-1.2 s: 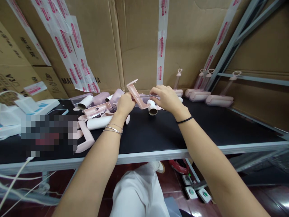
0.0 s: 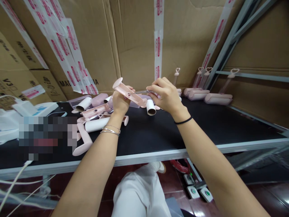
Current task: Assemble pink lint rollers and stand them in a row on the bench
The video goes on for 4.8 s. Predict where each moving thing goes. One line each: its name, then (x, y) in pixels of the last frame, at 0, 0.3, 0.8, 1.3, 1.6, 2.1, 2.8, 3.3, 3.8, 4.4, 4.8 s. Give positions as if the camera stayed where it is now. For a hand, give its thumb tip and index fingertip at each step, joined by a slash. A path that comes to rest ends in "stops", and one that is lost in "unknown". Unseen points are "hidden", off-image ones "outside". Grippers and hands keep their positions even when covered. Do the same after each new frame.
open pink lint roller housing with handle: (129, 94) (129, 94) (128, 94) (131, 95) (133, 97) (135, 97) (134, 97) (137, 100) (136, 99) stops
thin metal screwdriver: (145, 92) (145, 92) (145, 92) (145, 93) (145, 96) stops
left hand: (132, 91)/(131, 90) (132, 91)/(131, 90) (131, 92)/(131, 90) (130, 97)/(132, 93) (132, 100)/(131, 99) (134, 99)/(133, 95) (131, 100)/(133, 97) (134, 102)/(135, 100) (132, 100)/(133, 99) (133, 102)/(132, 101) (133, 102)/(132, 102)
right hand: (150, 93)/(145, 92) (150, 94)/(146, 93) (150, 93)/(147, 94) (150, 94)/(148, 94) (149, 95)/(151, 98) (149, 95)/(150, 96) (148, 97)/(151, 102) (146, 99)/(149, 103) (147, 99)/(150, 102) stops

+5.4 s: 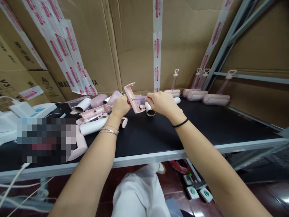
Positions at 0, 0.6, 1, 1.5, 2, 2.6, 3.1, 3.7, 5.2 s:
open pink lint roller housing with handle: (133, 99) (134, 101) (134, 98) (133, 93) (135, 91) (133, 93) (136, 94) (138, 94) (138, 95)
left hand: (131, 101)/(131, 97) (132, 105)/(133, 102) (130, 101)/(131, 94) (130, 97)/(133, 88) (141, 100)/(138, 98) (144, 99)/(139, 101) (146, 102)/(139, 103) (140, 99)/(139, 102) (145, 99)/(138, 104)
right hand: (147, 99)/(149, 101) (147, 100)/(150, 103) (146, 100)/(149, 104) (143, 100)/(143, 104) (146, 98)/(146, 102) (145, 100)/(145, 103) (146, 100)/(145, 105) (147, 101)/(147, 104) (146, 103)/(148, 111)

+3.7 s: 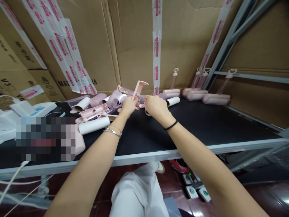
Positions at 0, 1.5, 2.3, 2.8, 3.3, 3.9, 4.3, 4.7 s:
left hand: (139, 98)/(138, 101) (144, 99)/(136, 104) (138, 103)/(135, 105) stops
right hand: (145, 100)/(146, 103) (145, 102)/(146, 110) (142, 103)/(142, 110) (141, 104)/(143, 106) stops

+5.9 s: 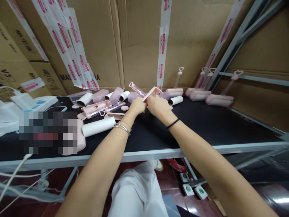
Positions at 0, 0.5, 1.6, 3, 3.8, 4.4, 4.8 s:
open pink lint roller housing with handle: (148, 95) (142, 93) (133, 86) (138, 95) (144, 102) (141, 99) (142, 100)
left hand: (146, 107)/(147, 108) (142, 102)/(142, 106) (139, 94)/(137, 93) (137, 98)/(137, 97) (141, 104)/(142, 103) (139, 101)/(139, 101) (141, 101)/(139, 101)

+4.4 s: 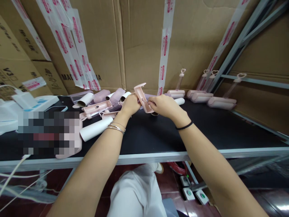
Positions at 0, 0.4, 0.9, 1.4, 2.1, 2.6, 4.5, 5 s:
open pink lint roller housing with handle: (143, 99) (144, 100) (143, 100) (143, 100) (144, 104) stops
left hand: (141, 101)/(141, 101) (142, 101)/(140, 101) (141, 101)/(140, 101) (142, 101)/(141, 100) (143, 105)/(139, 106) (142, 106)/(139, 107) (137, 99)/(136, 95) (136, 98)/(136, 97)
right hand: (150, 102)/(150, 105) (149, 103)/(149, 106) (150, 103)/(148, 104) (149, 103)/(147, 105) (151, 106)/(149, 108) (150, 107)/(148, 109) (165, 90)/(161, 89) (179, 93)/(176, 93)

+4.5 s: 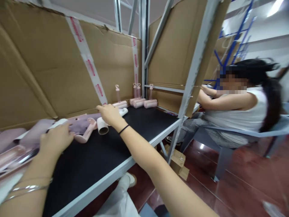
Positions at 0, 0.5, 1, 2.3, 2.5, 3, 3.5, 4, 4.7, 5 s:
closed pink lint roller with heart handle: (120, 104) (120, 104) (120, 104) (120, 104) (120, 104) (120, 104) (120, 104) (119, 107) (91, 120) (86, 127)
white adhesive paper roll: (123, 112) (120, 113) (117, 115) (105, 120) stops
left hand: (71, 130)/(72, 125) (69, 130)/(70, 127) (67, 132)/(71, 133) (69, 121)/(76, 134) (68, 122)/(76, 135) (67, 128)/(76, 136) (70, 131)/(74, 135) (84, 127)/(87, 131) (95, 128)/(79, 113) (92, 133)/(78, 117)
right hand: (101, 112)/(98, 111) (117, 110)/(115, 109) (124, 113)/(123, 112) (119, 115)/(120, 114) stops

